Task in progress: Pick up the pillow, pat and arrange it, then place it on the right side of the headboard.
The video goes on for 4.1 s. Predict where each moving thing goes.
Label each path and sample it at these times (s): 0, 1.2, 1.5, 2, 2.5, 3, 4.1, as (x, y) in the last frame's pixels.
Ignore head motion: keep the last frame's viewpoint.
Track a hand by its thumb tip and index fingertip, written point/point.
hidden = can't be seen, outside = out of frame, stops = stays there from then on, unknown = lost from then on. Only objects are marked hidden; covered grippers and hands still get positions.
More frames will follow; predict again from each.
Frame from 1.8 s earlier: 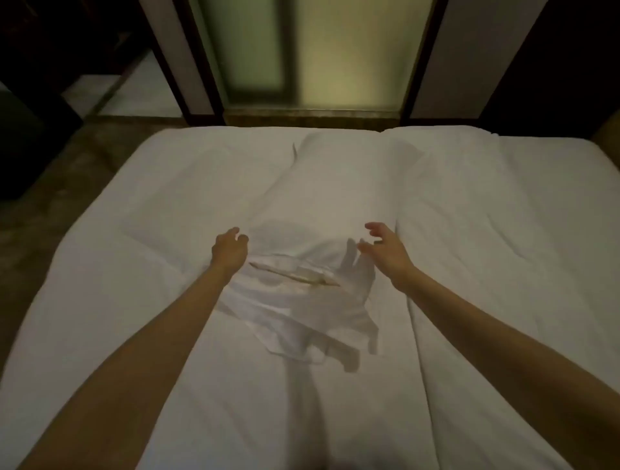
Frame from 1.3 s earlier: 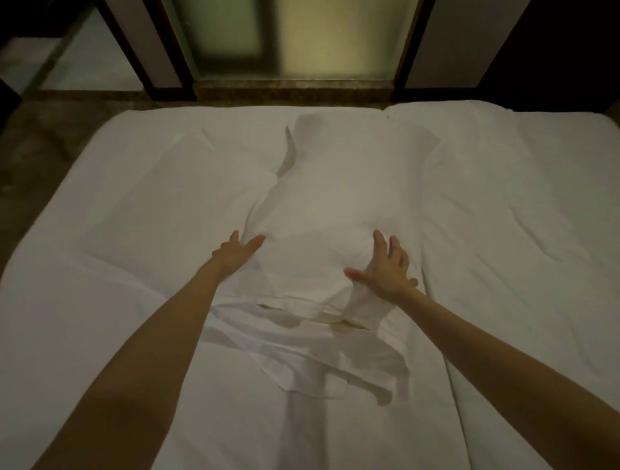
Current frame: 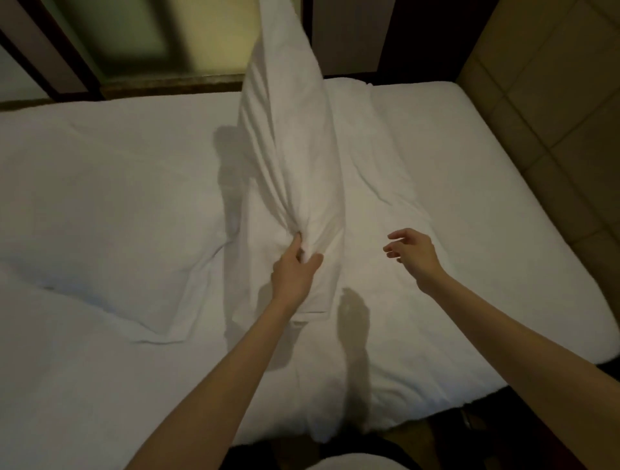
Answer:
white pillow: (291, 174) (351, 201) (352, 203) (382, 211) (461, 169) (555, 90) (488, 96)
left hand: (321, 253)/(303, 231) (310, 202)/(282, 215) (314, 205)/(305, 216) (332, 186)/(329, 203) (403, 119)/(405, 144) (499, 49)/(512, 75) (464, 78)/(461, 79)
right hand: (394, 250)/(387, 240) (391, 202)/(403, 219) (396, 201)/(403, 222) (447, 187)/(451, 214) (589, 100)/(583, 146) outside (549, 82)/(577, 61)

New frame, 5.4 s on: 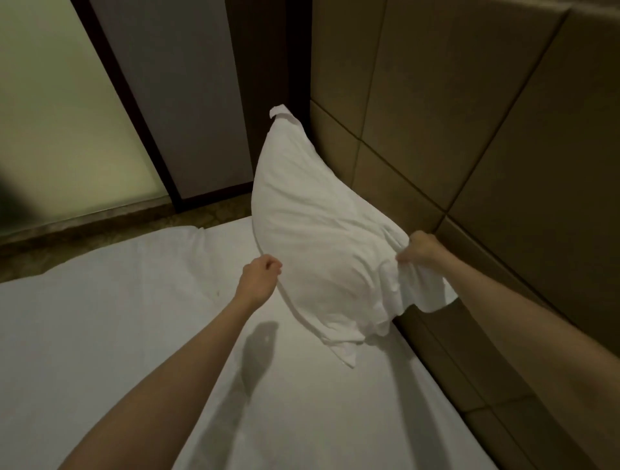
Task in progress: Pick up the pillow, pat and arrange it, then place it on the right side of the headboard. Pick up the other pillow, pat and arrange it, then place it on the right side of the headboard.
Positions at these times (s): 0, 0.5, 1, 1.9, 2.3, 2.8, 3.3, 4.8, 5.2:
white pillow: (325, 247) (324, 245) (323, 223) stops
left hand: (272, 264)/(280, 267) (278, 266)/(287, 271) (262, 339)/(283, 339) outside outside outside outside unknown
right hand: (400, 261)/(412, 256) (437, 250)/(435, 252) (455, 317)/(451, 317) outside outside outside outside outside unknown

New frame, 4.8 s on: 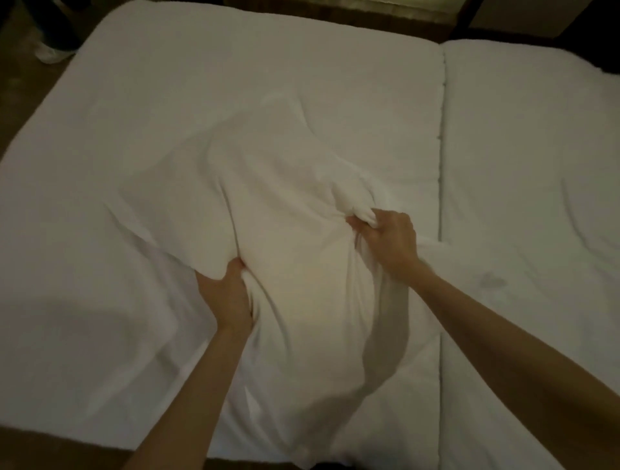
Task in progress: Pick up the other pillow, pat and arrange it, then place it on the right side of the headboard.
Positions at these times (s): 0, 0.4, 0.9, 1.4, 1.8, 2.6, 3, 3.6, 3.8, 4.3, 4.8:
white pillow: (295, 257) (425, 308) outside outside (590, 353) outside outside outside outside outside outside
left hand: (243, 256)/(196, 251) (375, 284)/(333, 250) outside outside outside/(575, 312) outside outside outside outside outside outside
right hand: (351, 214)/(368, 234) (588, 301)/(583, 328) outside outside outside outside outside outside outside outside outside

